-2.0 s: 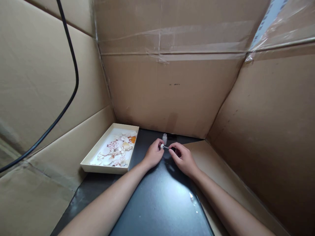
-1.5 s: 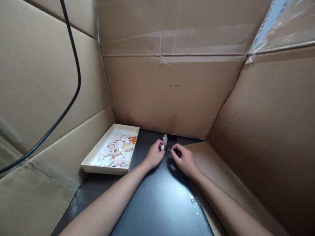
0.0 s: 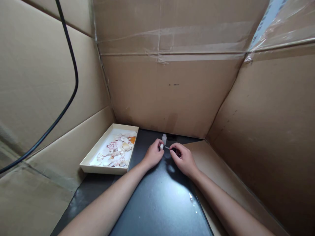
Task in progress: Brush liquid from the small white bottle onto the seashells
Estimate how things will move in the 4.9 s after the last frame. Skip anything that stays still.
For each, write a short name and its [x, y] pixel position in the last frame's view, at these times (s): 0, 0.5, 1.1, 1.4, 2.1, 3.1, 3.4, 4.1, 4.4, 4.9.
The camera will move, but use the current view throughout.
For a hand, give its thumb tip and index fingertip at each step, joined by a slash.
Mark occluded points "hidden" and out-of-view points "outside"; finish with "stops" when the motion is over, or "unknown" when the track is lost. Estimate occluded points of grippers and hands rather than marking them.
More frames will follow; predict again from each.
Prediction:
left hand: [161, 150]/[164, 145] [161, 150]/[164, 145] [162, 151]/[165, 146] [163, 150]/[165, 146] [167, 153]/[166, 150] [164, 152]/[167, 148] stops

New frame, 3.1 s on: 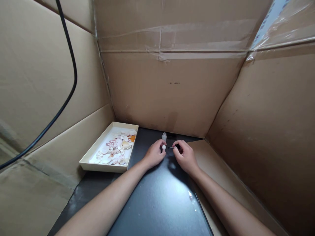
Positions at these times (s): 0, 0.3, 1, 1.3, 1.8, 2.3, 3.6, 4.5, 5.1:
left hand: [164, 151]/[167, 147] [164, 150]/[166, 145] [163, 150]/[166, 145] [163, 150]/[166, 146] [163, 149]/[166, 146] [163, 150]/[165, 146] [166, 150]/[163, 147] [167, 145]/[168, 143] [167, 144]/[168, 142]

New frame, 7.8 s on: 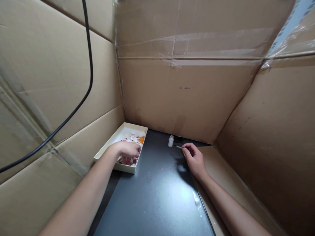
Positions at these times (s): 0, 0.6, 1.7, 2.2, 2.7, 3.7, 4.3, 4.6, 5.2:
small white bottle: [171, 141] [171, 141] [171, 141] [171, 141] [171, 141] [171, 141] [171, 141] [174, 143] [177, 148]
small white seashell: hidden hidden hidden [129, 156] [132, 149] hidden hidden hidden hidden
left hand: [138, 161]/[140, 158] [141, 153]/[139, 153] [136, 168]/[138, 163] [127, 160]/[133, 158] [129, 152]/[132, 153] [170, 142]/[171, 139] [172, 145]/[171, 140] [172, 146]/[174, 143] [174, 149]/[176, 148]

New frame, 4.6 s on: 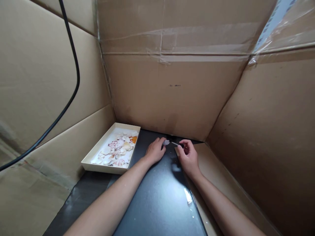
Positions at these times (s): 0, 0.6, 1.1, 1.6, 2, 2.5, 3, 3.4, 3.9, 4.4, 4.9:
small white bottle: [166, 142] [169, 147] [171, 148] [170, 146] [170, 146] [171, 147] [170, 147] [170, 146] [170, 145] [169, 145] [168, 143]
left hand: [164, 146]/[167, 142] [166, 149]/[168, 147] [169, 151]/[170, 150] [169, 150]/[169, 146] [170, 149]/[169, 146] [172, 150]/[170, 148] [170, 150]/[170, 147] [171, 149]/[172, 146] [170, 149]/[171, 146] [171, 148]/[171, 145] [169, 147]/[168, 143]
right hand: [179, 145]/[179, 144] [177, 146]/[177, 144] [178, 145]/[177, 142] [181, 142]/[180, 144] [180, 144]/[181, 140] [182, 144]/[180, 138] [181, 143]/[180, 139] [183, 143]/[181, 137] [180, 144]/[179, 138] [180, 143]/[180, 140] [182, 142]/[182, 141]

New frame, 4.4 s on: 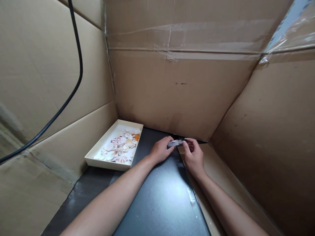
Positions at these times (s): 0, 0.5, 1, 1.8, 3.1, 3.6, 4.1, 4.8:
small white bottle: [173, 144] [172, 142] [169, 140] stops
black cap with brush: [186, 142] [187, 143] [186, 144] [184, 145] [179, 149] stops
left hand: [174, 147]/[175, 144] [172, 145]/[171, 142] [170, 145]/[168, 144] [162, 148]/[164, 143] [165, 153]/[167, 149] stops
right hand: [184, 142]/[184, 140] [186, 141]/[186, 140] [184, 142]/[185, 141] [183, 143]/[183, 142] [177, 151]/[178, 148] [176, 151]/[177, 148] stops

